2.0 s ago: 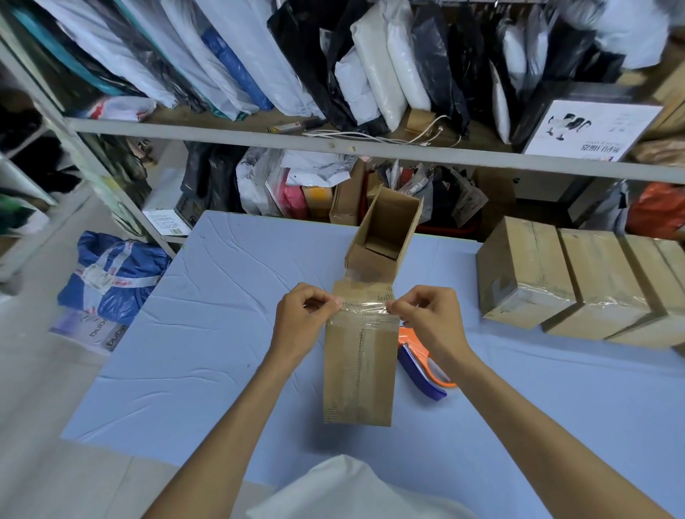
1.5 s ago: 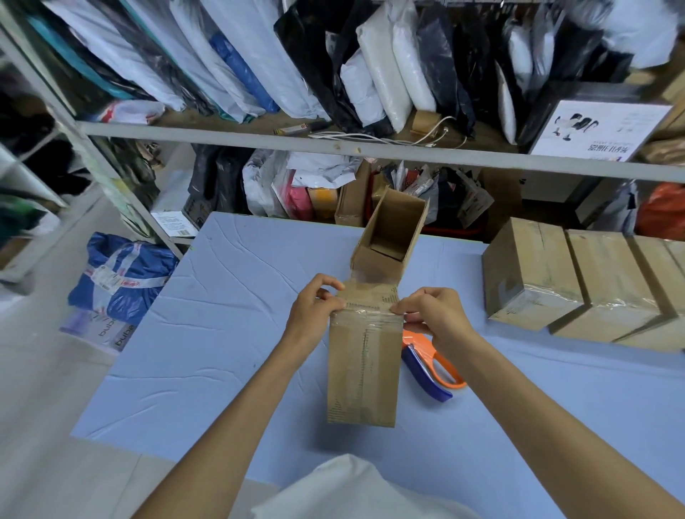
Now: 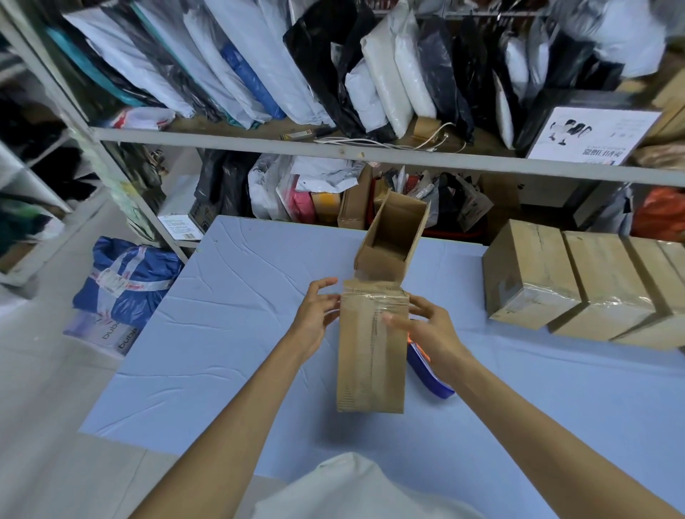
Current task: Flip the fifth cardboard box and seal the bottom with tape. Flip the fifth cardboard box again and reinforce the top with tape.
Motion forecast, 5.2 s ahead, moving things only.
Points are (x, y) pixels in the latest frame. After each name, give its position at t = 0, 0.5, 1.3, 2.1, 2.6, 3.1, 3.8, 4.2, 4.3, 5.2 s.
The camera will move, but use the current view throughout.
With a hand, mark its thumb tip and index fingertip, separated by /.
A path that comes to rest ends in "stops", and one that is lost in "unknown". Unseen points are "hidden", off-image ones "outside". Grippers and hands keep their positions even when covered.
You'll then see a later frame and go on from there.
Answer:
small taped cardboard box: (372, 348) (366, 335) (359, 343) (362, 334) (359, 335) (359, 332) (355, 335) stops
orange and blue tape dispenser: (430, 367) (430, 367) (430, 367) (430, 367) (433, 354) (442, 337) (426, 347) (414, 361) (412, 364) (419, 385)
left hand: (337, 299)/(344, 284) (339, 318)/(327, 306) (344, 357)/(319, 323) (368, 369)/(326, 327) (349, 370)/(322, 325) (356, 349)/(330, 308) (388, 328)/(400, 331) (378, 339)/(381, 343) (377, 341)/(379, 344) (350, 366)/(343, 376)
right hand: (380, 312)/(389, 297) (411, 305)/(418, 316) (377, 360)/(393, 329) (372, 363)/(391, 337) (414, 376)/(437, 356) (449, 356)/(454, 338) (442, 370)/(435, 334) (417, 404)/(424, 349) (421, 401)/(422, 351) (417, 416)/(433, 385)

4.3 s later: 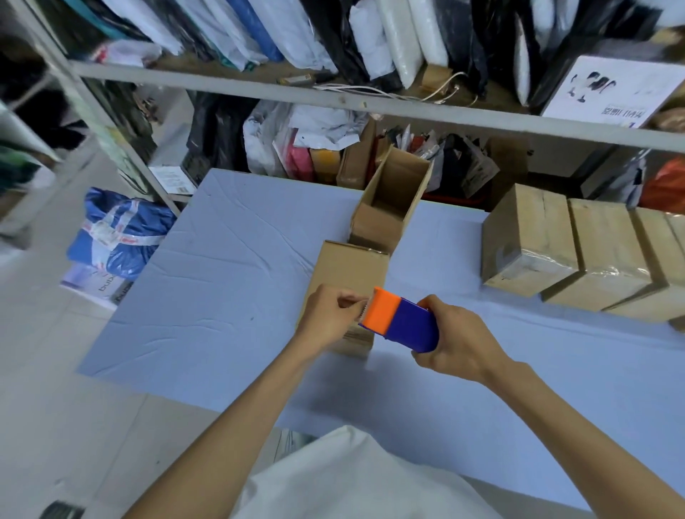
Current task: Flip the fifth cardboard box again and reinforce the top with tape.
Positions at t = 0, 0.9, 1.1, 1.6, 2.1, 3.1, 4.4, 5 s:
small taped cardboard box: (345, 292) (345, 292) (345, 292) (348, 296) (348, 298) (350, 299) (355, 294) (380, 291)
orange and blue tape dispenser: (401, 321) (405, 342) (440, 353) (454, 360) (453, 356) (449, 356) (455, 352) (461, 342)
left hand: (368, 298)/(370, 302) (340, 322)/(332, 331) (332, 327)/(336, 331) (349, 346)/(334, 309) (354, 341)/(331, 311) (343, 329)/(316, 298) (376, 327)/(341, 275) (391, 308)/(355, 276)
right hand: (408, 357)/(412, 310) (403, 371)/(421, 342) (437, 382)/(454, 352) (453, 389)/(467, 356) (450, 383)/(464, 351) (446, 379)/(460, 350) (453, 377)/(464, 347) (459, 369)/(472, 336)

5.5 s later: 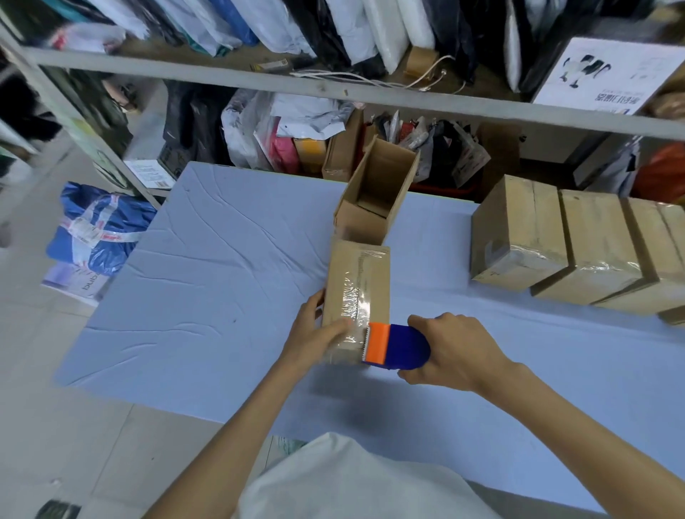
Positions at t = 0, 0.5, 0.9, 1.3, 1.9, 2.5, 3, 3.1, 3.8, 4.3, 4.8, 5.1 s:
small taped cardboard box: (356, 301) (349, 301) (351, 303) (350, 301) (351, 302) (348, 303) (349, 301) (349, 301) (362, 312) (325, 291) (358, 302) (355, 307)
orange and blue tape dispenser: (397, 346) (399, 351) (452, 356) (406, 352) (419, 359) (435, 329) (431, 336) stops
left hand: (355, 319)/(334, 289) (348, 333)/(328, 290) (347, 335)/(329, 291) (344, 331)/(327, 291) (344, 331)/(335, 295) (342, 330)/(327, 293) (343, 326)/(323, 313) (342, 320)/(322, 312) (344, 266)/(359, 238) (316, 252)/(306, 250) (340, 271)/(325, 255) (342, 274)/(337, 258)
right hand: (401, 370)/(413, 337) (399, 383)/(413, 346) (452, 388)/(457, 348) (410, 368)/(416, 340) (413, 368)/(416, 350) (441, 373)/(443, 331) (405, 341)/(390, 338) (399, 346)/(387, 346) (378, 306)/(370, 270) (401, 280)/(404, 267) (392, 272)/(390, 259) (386, 280)/(388, 273)

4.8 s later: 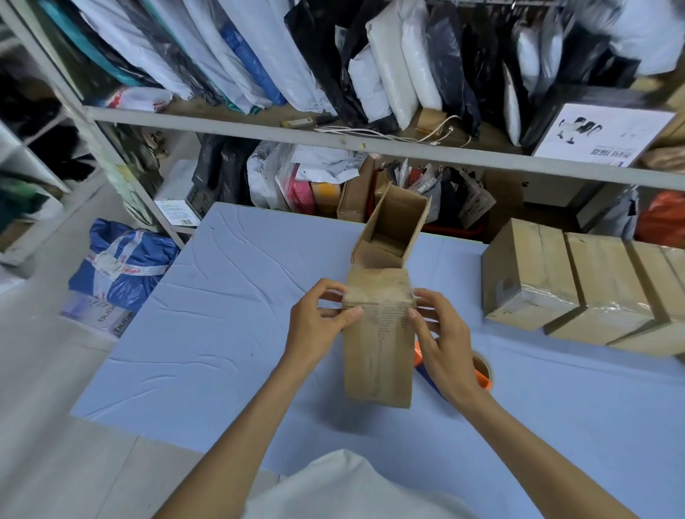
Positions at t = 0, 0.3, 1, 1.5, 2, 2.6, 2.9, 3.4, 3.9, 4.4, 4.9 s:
small taped cardboard box: (379, 337) (376, 342) (385, 337) (388, 341) (387, 342) (388, 341) (389, 341) (386, 340) (387, 340) (385, 335) (427, 321)
left hand: (362, 307)/(348, 292) (363, 310)/(359, 295) (359, 298)/(361, 300) (369, 295)/(367, 307) (365, 292)/(356, 278) (378, 300)/(360, 284) (371, 292)/(360, 281) (366, 287)/(363, 274) (377, 289)/(368, 281) (372, 338)/(358, 282) (418, 318)/(404, 271)
right hand: (411, 308)/(409, 296) (406, 316)/(408, 309) (412, 311)/(412, 309) (416, 304)/(417, 314) (415, 308)/(433, 292) (407, 310)/(414, 303) (414, 309)/(415, 304) (415, 306)/(419, 298) (417, 293)/(424, 306) (393, 356)/(418, 305) (436, 338)/(468, 311)

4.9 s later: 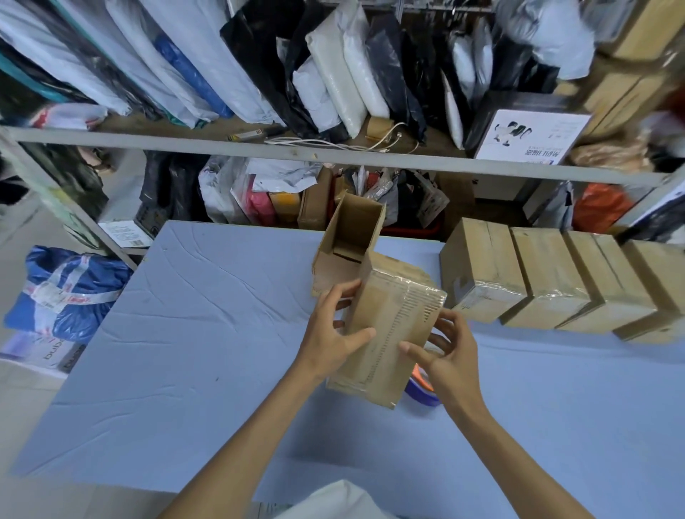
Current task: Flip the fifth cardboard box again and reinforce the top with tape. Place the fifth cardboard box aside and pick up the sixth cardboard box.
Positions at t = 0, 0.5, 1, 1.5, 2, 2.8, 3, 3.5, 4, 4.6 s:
small taped cardboard box: (387, 329) (442, 260) (438, 252) (430, 258) (428, 261) stops
small cardboard box with flaps: (348, 243) (348, 243) (348, 243) (348, 243) (350, 236) (341, 288) (334, 300) (316, 319) (315, 342) (323, 348)
left hand: (378, 327)/(361, 281) (428, 276)/(409, 240) (438, 263)/(414, 236) (429, 267)/(415, 241) (362, 259)/(358, 251) (308, 314)/(325, 297) (317, 303)/(280, 263) (286, 319)/(270, 304) (295, 351)/(284, 330) (293, 347)/(271, 314)
right hand: (398, 345)/(426, 315) (447, 275)/(467, 253) (442, 255)/(462, 238) (437, 271)/(439, 255) (439, 265)/(439, 257) (385, 276)/(381, 257) (384, 291)/(377, 275) (358, 305)/(369, 297) (336, 327)/(339, 333) (348, 346)/(364, 329)

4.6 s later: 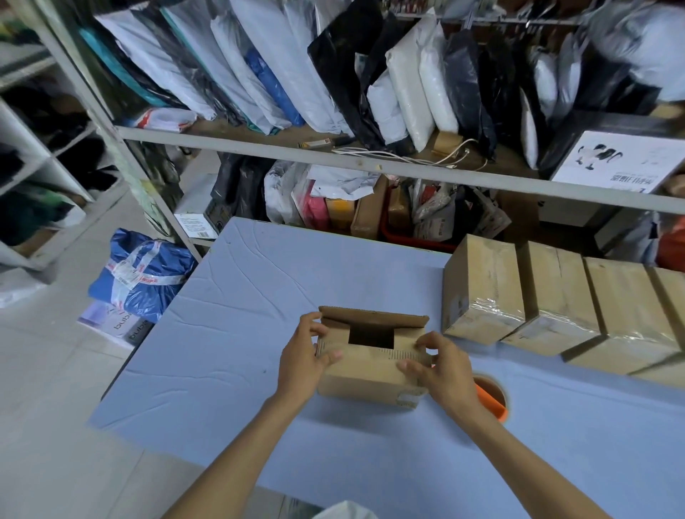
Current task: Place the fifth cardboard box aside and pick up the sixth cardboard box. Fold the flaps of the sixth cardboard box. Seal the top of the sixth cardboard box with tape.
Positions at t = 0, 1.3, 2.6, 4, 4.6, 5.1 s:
small cardboard box with flaps: (371, 357) (372, 358) (413, 379) stops
orange and blue tape dispenser: (482, 399) (482, 399) (430, 342) (416, 342) (405, 355) (406, 355)
left hand: (343, 352)/(325, 317) (336, 340)/(326, 329) (380, 349)/(367, 337) (352, 338)/(360, 342) (339, 352)/(344, 357) (353, 355)/(353, 357)
right hand: (398, 360)/(415, 345) (440, 366)/(453, 362) (440, 373)/(442, 341) (407, 359)/(412, 314) (404, 370)/(408, 334) (402, 370)/(408, 334)

